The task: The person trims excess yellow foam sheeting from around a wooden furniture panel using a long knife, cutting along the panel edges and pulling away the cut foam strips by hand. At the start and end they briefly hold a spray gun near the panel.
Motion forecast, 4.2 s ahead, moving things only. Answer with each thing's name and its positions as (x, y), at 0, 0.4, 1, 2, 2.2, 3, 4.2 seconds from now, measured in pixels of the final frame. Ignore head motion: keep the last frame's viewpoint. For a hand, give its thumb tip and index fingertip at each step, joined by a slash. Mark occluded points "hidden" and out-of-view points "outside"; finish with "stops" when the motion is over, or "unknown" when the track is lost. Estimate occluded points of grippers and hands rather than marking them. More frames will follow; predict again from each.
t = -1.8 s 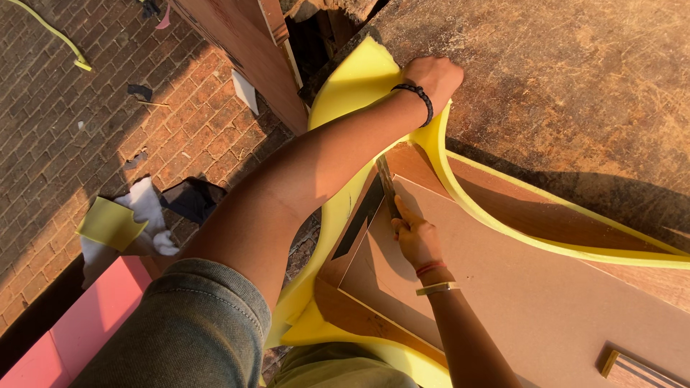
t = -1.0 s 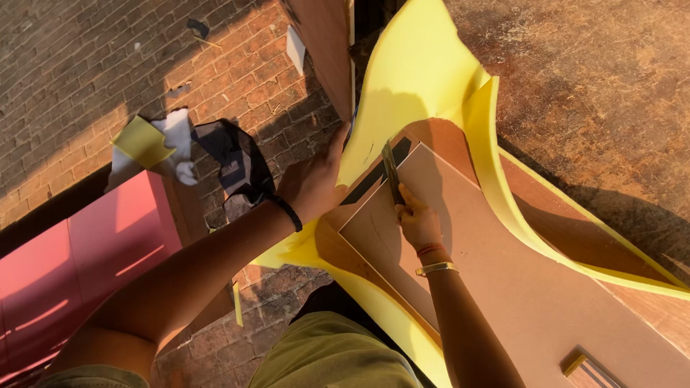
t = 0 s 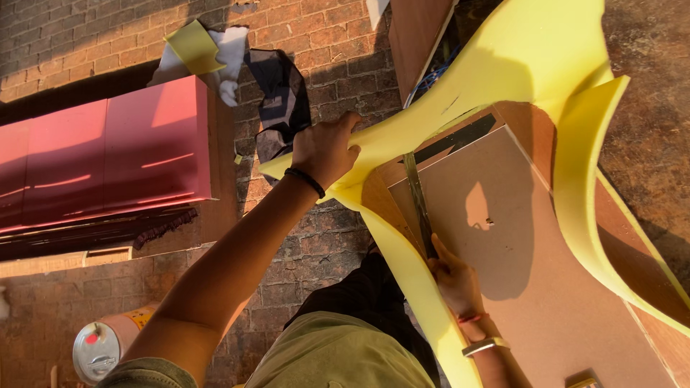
long metal knife blade: (418, 205) (410, 210) (392, 206) (412, 239) (440, 234) (574, 212) (620, 121)
yellow foam sheet: (474, 86) (452, 70) (453, 65) (447, 68) (447, 69) (451, 75) (484, 87)
left hand: (359, 146)/(359, 118) (368, 136)/(363, 109) (367, 123)/(361, 90) (366, 45)/(364, 44) (379, 34)/(371, 35) (416, 113)/(418, 96) (510, 179)/(544, 142)
right hand: (429, 244)/(431, 216) (427, 251)/(426, 222) (432, 254)/(419, 227) (433, 273)/(421, 251) (435, 273)/(422, 252) (532, 279)/(533, 272) (582, 192)/(585, 186)

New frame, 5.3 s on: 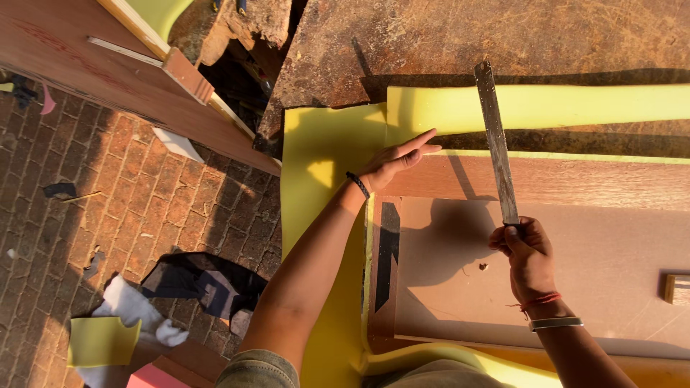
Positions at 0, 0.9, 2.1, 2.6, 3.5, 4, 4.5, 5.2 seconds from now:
long metal knife blade: (497, 149) (454, 161) (430, 228) (419, 264) hidden hidden hidden (520, 295)
yellow foam sheet: (323, 172) (323, 172) (371, 274) (352, 292) (351, 273) (471, 273) (449, 267) (488, 291)
left hand: (420, 155)/(434, 130) (354, 144)/(353, 123) (333, 275)/(315, 284) (333, 316)/(303, 310) (311, 297)/(286, 288) (435, 278)/(379, 272) (397, 283)/(368, 275) (455, 309)/(411, 302)
right hand: (510, 229)/(508, 226) (504, 229)/(503, 224) (487, 228)/(481, 226) (488, 259)/(457, 249) (512, 281)/(500, 285) (532, 280)/(508, 279) (544, 285)/(518, 273) (568, 292)/(543, 283)

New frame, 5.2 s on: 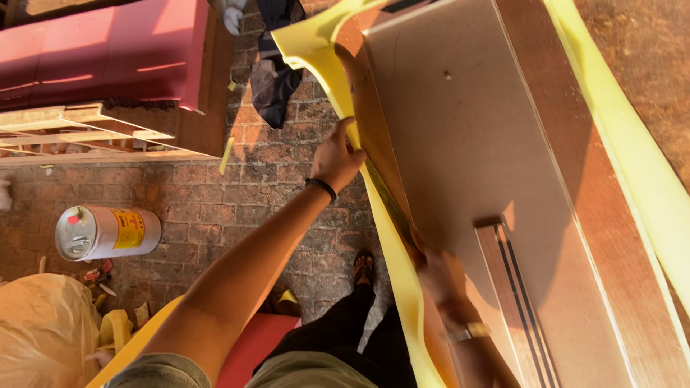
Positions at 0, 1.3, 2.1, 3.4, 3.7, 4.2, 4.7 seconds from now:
long metal knife blade: (392, 207) (410, 278) (481, 339) outside outside outside outside
yellow foam sheet: (379, 216) (385, 250) (390, 234) (446, 341) stops
left hand: (358, 155)/(350, 117) (363, 206)/(359, 167) (389, 201)/(374, 163) outside outside outside outside
right hand: (413, 244)/(411, 221) (429, 330)/(429, 307) outside outside outside outside outside

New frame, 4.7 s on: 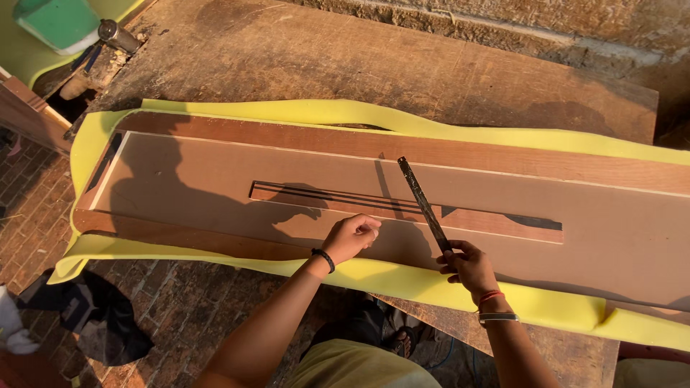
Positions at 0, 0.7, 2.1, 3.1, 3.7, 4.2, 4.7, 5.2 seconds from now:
long metal knife blade: (425, 208) (354, 175) (453, 200) (426, 185) (428, 175) (434, 179) (444, 193) (440, 187)
yellow foam sheet: (388, 279) (388, 279) (388, 279) (416, 193) (394, 192) (390, 193) (386, 189) (389, 186)
left hand: (376, 233)/(378, 227) (328, 205)/(329, 201) (439, 155)/(434, 149) (430, 161)/(422, 158) (411, 159)/(420, 154) (410, 159)/(417, 156) (411, 155)/(416, 150) (414, 154)/(419, 149)
right hand: (448, 254)/(444, 247) (386, 203)/(393, 195) (474, 214)/(475, 202) (462, 204)/(455, 189) (458, 191)/(451, 179) (474, 200)/(465, 188) (490, 215)/(480, 205) (478, 208)/(473, 205)

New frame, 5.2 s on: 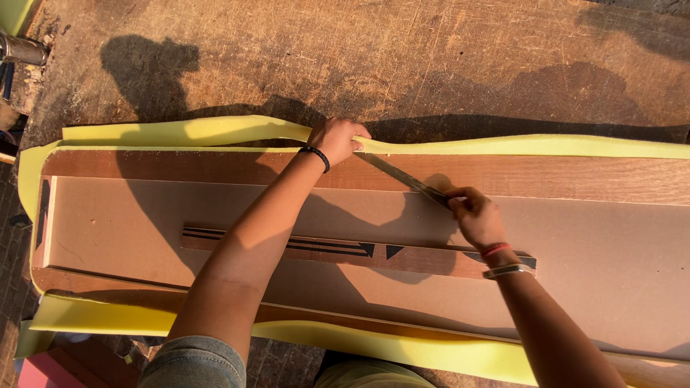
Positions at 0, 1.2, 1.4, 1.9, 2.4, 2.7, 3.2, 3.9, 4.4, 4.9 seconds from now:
long metal knife blade: (408, 179) (475, 197) (465, 186) (504, 196) (535, 213) (518, 197) (552, 205) (574, 207) (613, 224) (630, 213)
yellow foam sheet: (377, 147) (455, 155) (455, 154) (457, 155) (469, 158) (535, 151) (535, 150) (531, 155) (539, 159) (551, 154)
left hand: (366, 145)/(373, 136) (436, 158)/(440, 146) (430, 158)/(433, 148) (428, 156)/(431, 148) (434, 163)/(437, 144) (507, 156)/(508, 139) (492, 152)/(494, 141) (485, 158)/(487, 147) (488, 159)/(490, 146) (491, 151)/(491, 138)
right hand: (453, 203)/(449, 197) (508, 215)/(509, 212) (511, 212)/(513, 214) (546, 221)/(545, 220) (573, 236)/(572, 237) (557, 226)/(555, 227) (589, 230)/(588, 231) (619, 239)/(616, 240) (652, 255)/(650, 257) (673, 257)/(673, 259)

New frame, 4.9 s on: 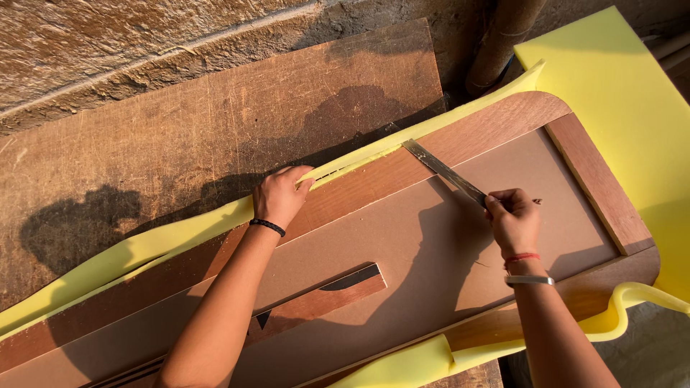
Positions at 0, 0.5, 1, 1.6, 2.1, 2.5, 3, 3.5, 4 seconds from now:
long metal knife blade: (448, 175) (501, 201) (484, 162) (468, 164) (451, 170) (465, 201) (433, 202) (341, 291) (275, 326)
yellow foam sheet: (345, 164) (331, 146) (326, 147) (326, 147) (326, 147) (326, 147) (326, 147) (326, 147) (225, 373)
left hand: (312, 180)/(309, 169) (303, 129)/(293, 109) (419, 184)/(398, 144) (362, 198)/(336, 171) (370, 199)/(344, 159) (372, 198)/(348, 158) (335, 266)/(330, 245) (255, 358)/(252, 335) outside
right hand: (492, 195)/(494, 196) (562, 254)/(563, 252) (520, 228)/(520, 216) (508, 227)/(508, 212) (450, 239)/(444, 224) (453, 264)/(459, 264) (423, 271)/(423, 274) (337, 359)/(340, 357) (301, 384)/(297, 377)

